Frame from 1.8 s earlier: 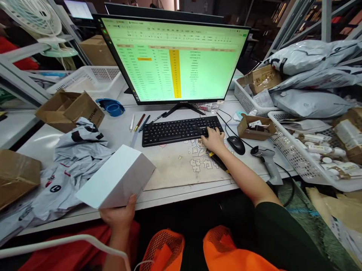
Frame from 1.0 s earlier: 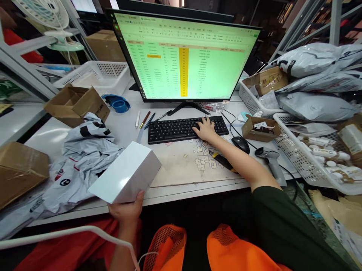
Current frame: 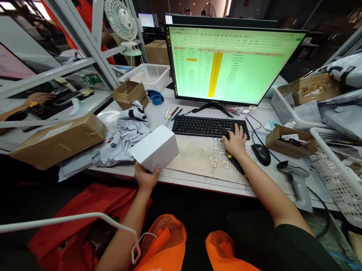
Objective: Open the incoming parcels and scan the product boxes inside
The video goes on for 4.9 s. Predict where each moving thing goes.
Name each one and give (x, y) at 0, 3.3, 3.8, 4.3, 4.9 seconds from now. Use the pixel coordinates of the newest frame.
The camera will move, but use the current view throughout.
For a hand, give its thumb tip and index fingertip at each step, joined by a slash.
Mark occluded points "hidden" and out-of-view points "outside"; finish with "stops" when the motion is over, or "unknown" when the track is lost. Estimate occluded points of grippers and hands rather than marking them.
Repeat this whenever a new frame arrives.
brown cardboard parcel with white lettering: (61, 141) (159, 170) (151, 161) (147, 163) (159, 166)
grey barcode scanner: (298, 181) (273, 180) (287, 180) (297, 180) (297, 180)
left hand: (160, 166)/(144, 160) (137, 191)/(154, 198) (125, 158)/(129, 144) (123, 159)/(133, 148) (135, 164)/(143, 136)
right hand: (223, 138)/(226, 134) (261, 191)/(264, 184) (273, 161)/(276, 166) (225, 137)/(231, 132) (236, 172)/(239, 165)

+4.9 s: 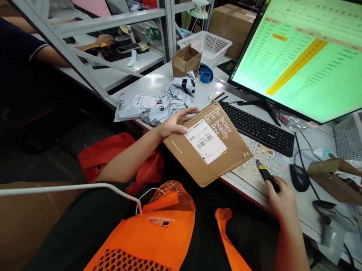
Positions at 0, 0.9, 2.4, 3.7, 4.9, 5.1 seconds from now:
brown cardboard parcel with white lettering: (208, 144) (221, 150) (222, 132) (259, 158) (260, 153) (260, 153)
black and yellow utility knife: (268, 178) (268, 176) (285, 183) (299, 220) (291, 224) (291, 224)
left hand: (188, 133)/(198, 110) (217, 127)/(232, 121) (202, 160)/(182, 129) (249, 185)/(262, 165) (257, 190)/(264, 168) (256, 189)/(261, 167)
right hand: (266, 181)/(268, 176) (271, 184)/(274, 180) (276, 186)/(286, 188) (291, 229)/(303, 217) (299, 242)/(301, 220) (301, 242)/(301, 220)

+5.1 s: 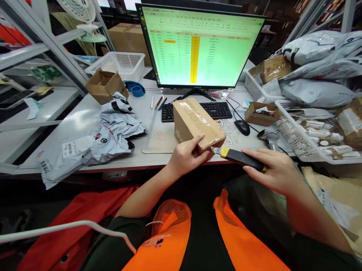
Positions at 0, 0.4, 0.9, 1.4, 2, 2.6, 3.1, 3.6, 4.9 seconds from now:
brown cardboard parcel with white lettering: (197, 126) (197, 126) (197, 127) (198, 126) (185, 129) (179, 133) (185, 133) (183, 130) (189, 136)
black and yellow utility knife: (242, 158) (243, 156) (244, 151) (243, 156) (267, 150) (237, 143) (226, 151) (224, 147) (178, 124)
left hand: (209, 152)/(204, 135) (208, 152)/(203, 135) (208, 153)/(203, 135) (209, 153)/(204, 135) (174, 143)/(174, 132) (145, 102)/(144, 108) (193, 141)/(181, 128) (200, 154)/(188, 138) (193, 141)/(185, 129)
right hand: (246, 164)/(242, 152) (246, 161)/(241, 149) (247, 158)/(243, 146) (245, 161)/(239, 150) (266, 154)/(261, 144) (239, 149)/(235, 139) (229, 155)/(224, 144) (229, 145)/(225, 135) (180, 125)/(185, 125)

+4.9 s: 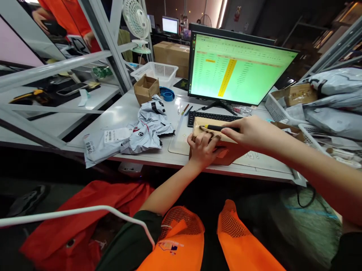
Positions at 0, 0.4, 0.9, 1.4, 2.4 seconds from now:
brown cardboard parcel with white lettering: (221, 142) (225, 140) (224, 141) (223, 140) (220, 133)
black and yellow utility knife: (219, 129) (235, 124) (239, 133) (254, 155) hidden
left hand: (223, 147)/(219, 135) (227, 145)/(219, 134) (226, 146)/(218, 137) (217, 126)/(220, 116) (220, 116)/(217, 113)
right hand: (224, 130)/(224, 131) (245, 126)/(240, 127) (244, 136)/(248, 138) (255, 146)/(251, 145) (245, 155)/(240, 153)

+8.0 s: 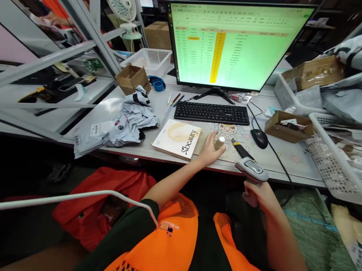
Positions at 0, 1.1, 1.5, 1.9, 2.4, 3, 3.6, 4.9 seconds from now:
grey barcode scanner: (252, 172) (243, 174) (238, 175) (245, 162) (281, 157) (281, 153) stops
flat cream beauty product box: (177, 139) (166, 192) (160, 162) (165, 171) (168, 150) stops
left hand: (223, 148)/(219, 134) (146, 195)/(144, 193) (146, 173)/(142, 172) (144, 174)/(147, 178) (150, 148)/(153, 146) (149, 149)/(152, 145) (147, 149)/(150, 144) (151, 147)/(152, 144)

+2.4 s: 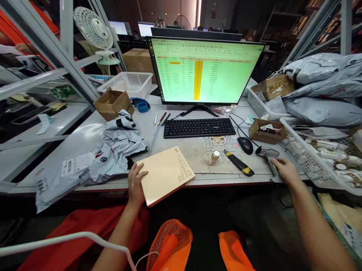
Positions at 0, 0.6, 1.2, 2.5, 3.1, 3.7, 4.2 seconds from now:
right hand: (271, 159)/(273, 160) (219, 134)/(219, 130) (216, 133)/(217, 128) (216, 132)/(218, 127) (205, 126)/(209, 122) (211, 131)/(213, 129) (211, 135)/(213, 129)

